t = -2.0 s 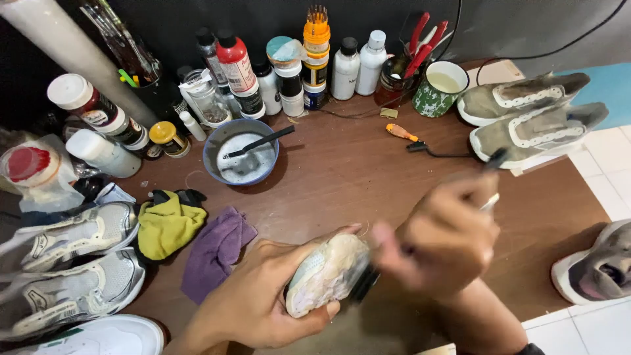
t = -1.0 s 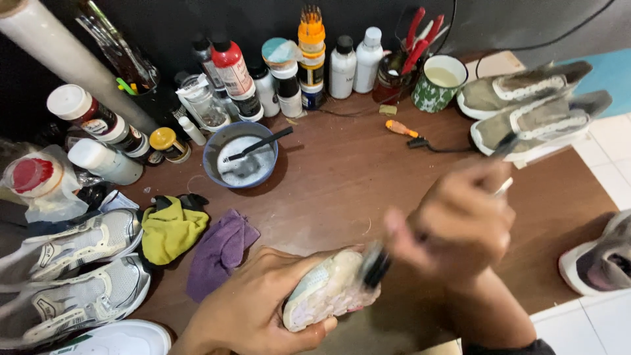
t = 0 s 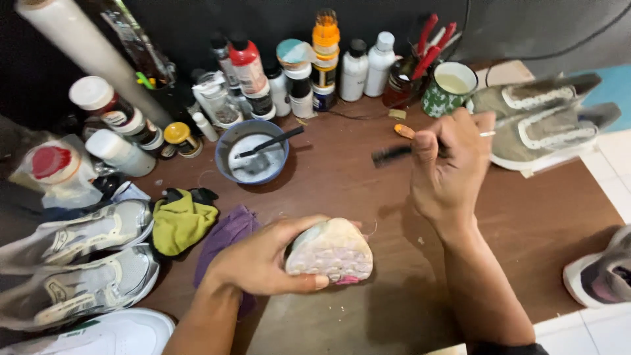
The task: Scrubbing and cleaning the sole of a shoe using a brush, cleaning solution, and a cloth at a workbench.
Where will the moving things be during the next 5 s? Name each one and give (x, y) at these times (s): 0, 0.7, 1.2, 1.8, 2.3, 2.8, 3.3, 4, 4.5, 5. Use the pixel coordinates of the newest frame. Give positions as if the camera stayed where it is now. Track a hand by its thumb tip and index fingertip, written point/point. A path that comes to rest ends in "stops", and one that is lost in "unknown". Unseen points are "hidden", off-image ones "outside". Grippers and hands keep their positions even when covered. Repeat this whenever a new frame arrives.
sneaker with pink and white sole: (329, 253) (312, 262) (315, 254) (324, 252) (327, 255) (324, 256) (320, 258) (332, 255) (331, 255) (339, 254)
black scrubbing brush: (432, 148) (274, 147) (302, 119) (408, 197) (396, 214) (402, 217) (411, 216) (410, 212) (407, 221) (421, 205)
left hand: (329, 284)/(350, 230) (299, 286)/(322, 241) (309, 260)/(319, 231) (350, 221)/(339, 213) (346, 232)/(339, 227) (339, 234)/(338, 235) (335, 239)/(336, 240) (347, 232)/(343, 231) (350, 237)/(347, 230) (354, 237)/(351, 231)
right hand: (427, 138)/(428, 158) (276, 151)/(269, 152) (297, 125)/(287, 117) (386, 188)/(404, 205) (364, 212)/(385, 227) (370, 214)/(391, 231) (382, 216)/(404, 236) (382, 206)/(400, 228) (374, 221)/(391, 240) (393, 198)/(411, 220)

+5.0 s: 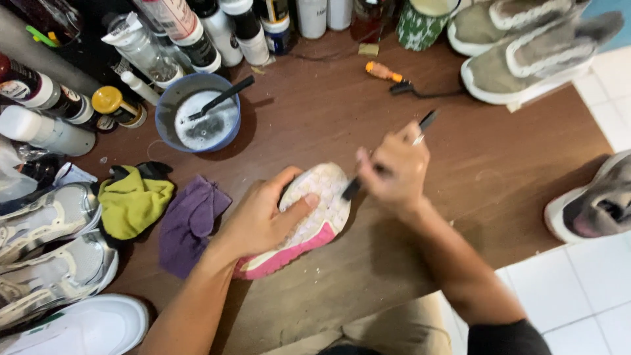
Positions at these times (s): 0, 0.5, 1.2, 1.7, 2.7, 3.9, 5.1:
sneaker with pink and white sole: (299, 221) (313, 217) (315, 215) (320, 215) (324, 211) stops
black scrubbing brush: (389, 156) (406, 144) (383, 167) (395, 158) (405, 146) (390, 164) (403, 143)
left hand: (313, 201)/(312, 194) (325, 212)/(320, 190) (333, 224)/(325, 187) (338, 223)/(328, 189) (342, 220)/(331, 188) (345, 224)/(335, 190) (348, 217)/(339, 189)
right hand: (358, 151)/(380, 173) (375, 137)/(395, 162) (354, 167)/(373, 184) (367, 152)/(387, 177) (377, 136)/(394, 163) (360, 158)/(380, 181) (369, 138)/(397, 157)

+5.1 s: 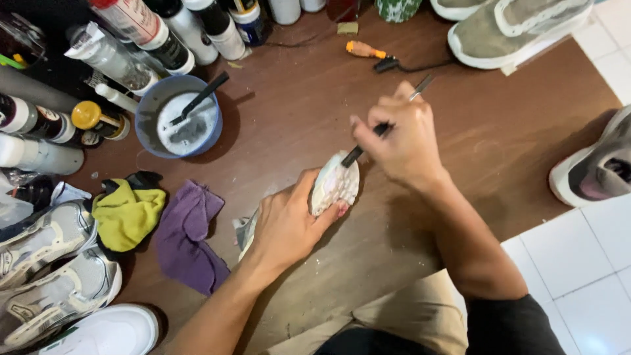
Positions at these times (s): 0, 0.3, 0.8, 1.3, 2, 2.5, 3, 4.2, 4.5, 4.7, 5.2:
sneaker with pink and white sole: (312, 202) (312, 201) (308, 202) (306, 203) (299, 209) (277, 225) stops
black scrubbing brush: (386, 122) (385, 121) (382, 123) (377, 134) (375, 143) (361, 142) (365, 141) (349, 158) (354, 154) (352, 161) (373, 131)
left hand: (337, 206)/(326, 177) (336, 206)/(324, 177) (333, 206)/(318, 175) (328, 207)/(313, 176) (341, 204)/(323, 177) (331, 212)/(315, 187) (329, 217)/(312, 191) (330, 216)/(313, 193) (328, 216)/(313, 192) (326, 221)/(311, 193) (330, 211)/(311, 193)
right hand: (350, 121)/(382, 138) (350, 122)/(380, 139) (350, 116)/(374, 142) (347, 128)/(371, 155) (342, 138)/(368, 162) (331, 151)/(354, 163) (332, 150)/(355, 162) (320, 169)/(338, 177) (326, 163)/(346, 173) (320, 172)/(345, 181) (342, 134)/(366, 151)

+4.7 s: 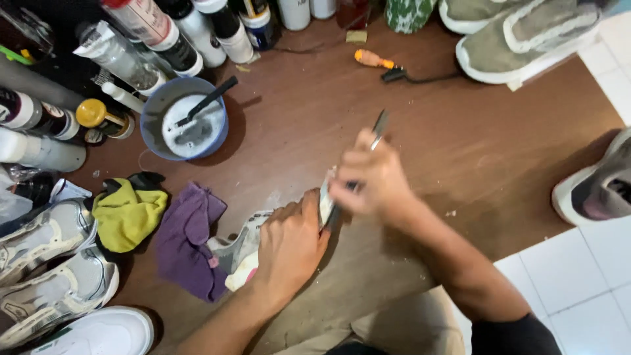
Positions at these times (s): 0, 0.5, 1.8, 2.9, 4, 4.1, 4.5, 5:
sneaker with pink and white sole: (273, 234) (277, 234) (278, 232) (281, 231) (281, 224) stops
black scrubbing brush: (357, 172) (379, 142) (373, 147) (213, 100) (378, 145) (369, 159) (381, 142) (363, 161)
left hand: (328, 231)/(314, 201) (332, 220)/(313, 201) (333, 221)/(313, 201) (312, 244)/(310, 183) (313, 233)/(314, 175) (313, 232)/(316, 174) (317, 235)/(319, 174) (316, 235)/(321, 174)
right hand: (324, 182)/(348, 191) (347, 144)/(371, 162) (341, 150)/(363, 166) (234, 118)/(211, 112) (347, 141)/(375, 160) (333, 159)/(366, 179) (345, 150)/(377, 164) (328, 171)/(352, 184)

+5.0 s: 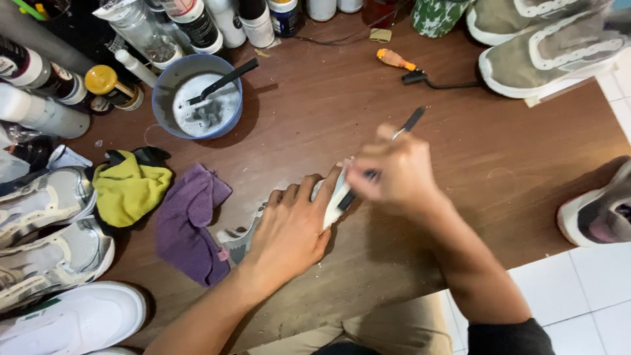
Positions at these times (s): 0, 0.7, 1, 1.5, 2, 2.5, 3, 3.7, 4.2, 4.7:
sneaker with pink and white sole: (291, 214) (295, 214) (302, 206) (301, 207) (300, 207) (304, 208) (303, 210) (301, 209) (303, 222) (310, 215)
black scrubbing brush: (381, 160) (384, 137) (381, 140) (384, 138) (375, 147) (374, 150) (380, 138) (373, 145) (365, 151) (392, 138)
left hand: (323, 229)/(335, 169) (323, 228)/(334, 166) (325, 218)/(325, 157) (324, 217)/(326, 157) (324, 216)/(326, 158) (328, 221)/(333, 161) (320, 218)/(327, 165) (322, 216)/(327, 164) (327, 221)/(332, 169) (327, 221)/(336, 166)
right hand: (343, 166)/(366, 182) (364, 133)/(379, 152) (357, 133)/(374, 155) (359, 128)/(377, 152) (351, 137)/(368, 163) (347, 142)/(367, 167) (353, 130)/(372, 153) (347, 141)/(365, 163) (337, 151)/(355, 171) (365, 130)/(380, 156)

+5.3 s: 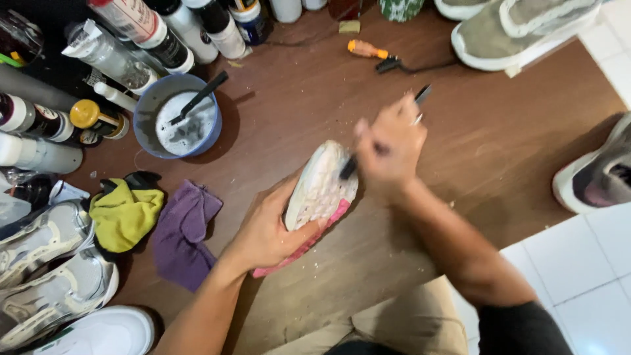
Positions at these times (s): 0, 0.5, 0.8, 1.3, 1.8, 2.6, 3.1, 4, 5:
sneaker with pink and white sole: (310, 205) (313, 188) (275, 170) (234, 188) (254, 186) (261, 202) (258, 203) (263, 178) (257, 175)
black scrubbing brush: (385, 133) (389, 114) (349, 80) (271, 155) (314, 95) (297, 143) (305, 105) (319, 70) (315, 94)
left hand: (323, 222)/(318, 161) (322, 217)/(305, 156) (299, 191)/(253, 156) (274, 204)/(202, 122) (280, 204)/(244, 138) (294, 221)/(242, 158) (285, 224)/(256, 151) (283, 202)/(269, 126) (287, 198)/(253, 127)
right hand: (357, 121)/(376, 150) (359, 103)/(381, 136) (307, 62)/(342, 111) (226, 149)/(273, 186) (275, 78)/(315, 128) (260, 138)/(300, 177) (263, 91)/(315, 137) (278, 50)/(313, 110) (286, 81)/(320, 126)

